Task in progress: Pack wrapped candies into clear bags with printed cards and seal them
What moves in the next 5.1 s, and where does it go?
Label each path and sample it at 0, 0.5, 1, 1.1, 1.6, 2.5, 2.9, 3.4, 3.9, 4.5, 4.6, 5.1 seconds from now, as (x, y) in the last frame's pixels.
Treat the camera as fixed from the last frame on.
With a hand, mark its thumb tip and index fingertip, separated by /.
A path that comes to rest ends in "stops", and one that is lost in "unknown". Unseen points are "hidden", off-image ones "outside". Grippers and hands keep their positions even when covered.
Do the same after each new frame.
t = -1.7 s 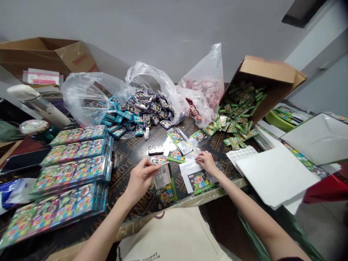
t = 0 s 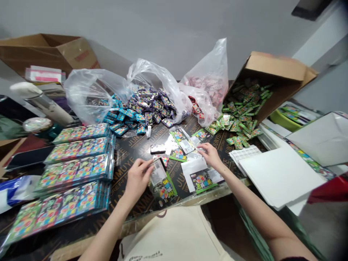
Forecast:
clear candy bag with printed card: (162, 181) (156, 182) (154, 185) (155, 179) (160, 187) (153, 195) (153, 194) (154, 195) (153, 194) (150, 198) stops
left hand: (155, 167)/(156, 161) (154, 190)/(162, 173) (161, 195)/(167, 181) (165, 187)/(169, 176) (161, 169)/(159, 162) (151, 175)/(147, 176) (147, 176)/(148, 178) (150, 181)/(156, 176) (149, 180)/(151, 179) (146, 180)/(146, 182) (145, 181)/(146, 183) (149, 180)/(145, 183)
right hand: (198, 151)/(196, 149) (203, 159)/(203, 159) (203, 160)/(203, 162) (203, 160)/(202, 162) (202, 151)/(202, 151) (159, 170)/(166, 161) (161, 171)/(168, 163) (165, 177)/(165, 173) (160, 175)/(164, 168) (150, 170)/(153, 167) (147, 173)/(148, 165) (146, 177)/(146, 164)

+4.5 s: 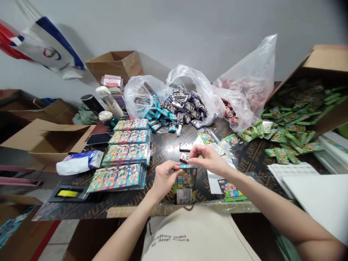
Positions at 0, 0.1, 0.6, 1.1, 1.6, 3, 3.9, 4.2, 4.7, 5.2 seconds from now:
clear candy bag with printed card: (186, 186) (186, 186) (185, 186) (176, 178) (113, 179) (114, 174) stops
clear candy bag with printed card: (211, 142) (211, 142) (211, 142) (211, 142) (208, 140) (187, 180) (188, 178) (188, 169) (195, 173) (196, 181)
left hand: (181, 170)/(182, 171) (181, 171)/(181, 172) (184, 170)/(181, 172) (169, 187)/(170, 179) (127, 192)/(134, 180) (190, 180)/(194, 168) (185, 162)/(181, 172) (184, 163)/(185, 162) (193, 170)/(193, 162) (191, 164)/(192, 161)
right hand: (189, 160)/(191, 159) (186, 163)/(186, 156) (183, 167)/(183, 156) (198, 147)/(201, 139) (213, 145)/(215, 147) (192, 178)/(195, 172) (189, 160)/(188, 158) (190, 175)/(186, 171) (205, 152)/(196, 151) (202, 163)/(198, 159)

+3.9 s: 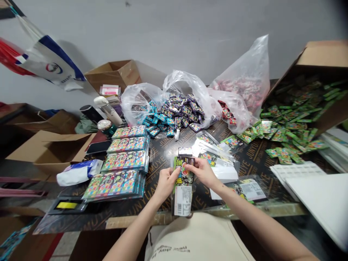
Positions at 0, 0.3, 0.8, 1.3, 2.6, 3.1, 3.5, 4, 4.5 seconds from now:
clear candy bag with printed card: (184, 186) (183, 176) (190, 180) (190, 189) (186, 186) (170, 173) stops
white sticker sheet: (224, 175) (224, 175) (224, 175) (224, 175) (224, 175) (216, 159) (200, 170) (199, 165) (210, 177)
left hand: (181, 169)/(178, 180) (180, 170)/(181, 168) (190, 177)/(190, 168) (187, 171)/(188, 168) (174, 171)/(173, 170) (160, 169)/(155, 164) (194, 168)/(183, 155) (195, 175)/(192, 166) (202, 172)/(199, 173)
right hand: (185, 167)/(184, 165) (187, 182)/(183, 177) (201, 157)/(193, 157) (198, 170)/(194, 165) (216, 166)/(216, 153) (231, 157)/(229, 157) (211, 186)/(211, 166) (210, 173)/(207, 166) (218, 171)/(217, 171)

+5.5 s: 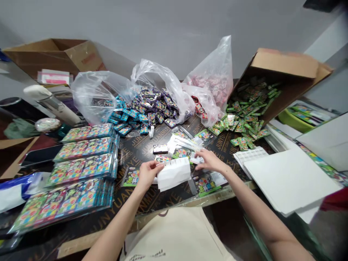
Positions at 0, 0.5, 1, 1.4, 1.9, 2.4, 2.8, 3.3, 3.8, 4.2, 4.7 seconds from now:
clear candy bag with printed card: (139, 178) (139, 178) (139, 178) (146, 181) (143, 183) (143, 188) (143, 188) (144, 187) (137, 187) (119, 199) (119, 199)
white sticker sheet: (174, 173) (171, 168) (195, 164) stops
blue wrapped candy: hidden hidden hidden hidden (139, 128) (153, 166) (171, 170) (173, 177) (167, 173) hidden hidden
dark purple wrapped candy: (160, 149) (160, 149) (160, 149) (160, 149) (160, 149) (160, 149) (160, 149) (160, 149) (160, 149) (156, 146) (165, 177)
left hand: (166, 166)/(164, 168) (162, 161)/(160, 162) (192, 161)/(189, 155) (164, 196)/(163, 167) (166, 194)/(159, 168) (155, 164)/(157, 168) (165, 180)/(165, 173) (158, 193)/(155, 166) (157, 193)/(151, 165) (153, 175)/(148, 162) (158, 171)/(160, 173)
right hand: (196, 171)/(195, 162) (203, 180)/(205, 174) (206, 165)/(206, 160) (165, 151)/(165, 143) (143, 132)/(139, 130) (160, 177)/(155, 155) (175, 178)/(171, 159) (178, 187)/(172, 168) (169, 173)/(166, 158) (156, 152)/(154, 146) (164, 187)/(159, 163)

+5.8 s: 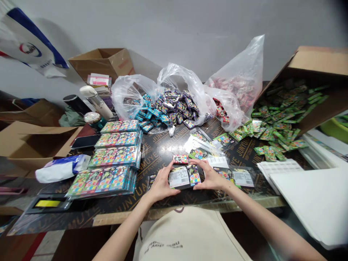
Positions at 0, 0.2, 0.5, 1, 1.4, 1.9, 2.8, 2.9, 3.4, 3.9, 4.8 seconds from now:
clear candy bag with printed card: (171, 179) (169, 177) (168, 179) (162, 185) (164, 183) (173, 174) (163, 179) (163, 179) (163, 179) (169, 176) (184, 181)
red wrapped candy: (181, 159) (181, 159) (181, 159) (181, 175) (193, 172) (188, 170) hidden hidden hidden hidden hidden
green wrapped candy: hidden hidden hidden hidden hidden hidden (193, 172) (186, 166) (183, 169) (193, 169) hidden
left hand: (178, 192)/(174, 161) (177, 189)/(171, 160) (175, 193)/(173, 165) (182, 168)/(180, 157) (176, 194)/(178, 166) (179, 183)/(176, 158) (190, 169)/(189, 166) (186, 167)/(183, 164) (188, 170)/(190, 171) (174, 187)/(175, 162) (175, 158)/(178, 158)
right hand: (195, 190)/(190, 162) (192, 185)/(194, 157) (188, 163)/(187, 149) (182, 188)/(177, 162) (194, 182)/(190, 163) (192, 183)/(192, 161) (202, 173)/(196, 155) (196, 175)/(195, 151) (185, 181)/(183, 156) (197, 178)/(192, 158) (190, 154)/(189, 148)

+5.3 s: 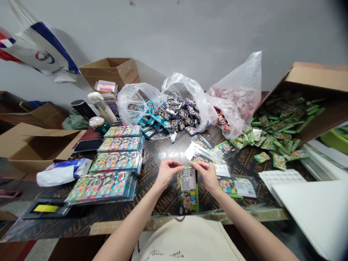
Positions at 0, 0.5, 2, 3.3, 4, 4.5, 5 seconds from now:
clear candy bag with printed card: (188, 189) (191, 189) (189, 191) (172, 185) (187, 192) (185, 193) (188, 194)
left hand: (185, 168)/(183, 166) (187, 171)/(186, 172) (180, 172)/(183, 173) (182, 195)/(187, 186) (178, 171)/(176, 169) (180, 172)/(180, 173) (186, 176)/(189, 178)
right hand: (195, 164)/(192, 164) (197, 170)/(193, 169) (187, 165)/(190, 166) (208, 166)/(207, 166) (192, 166)/(190, 158) (189, 168)/(190, 162) (200, 166)/(198, 159)

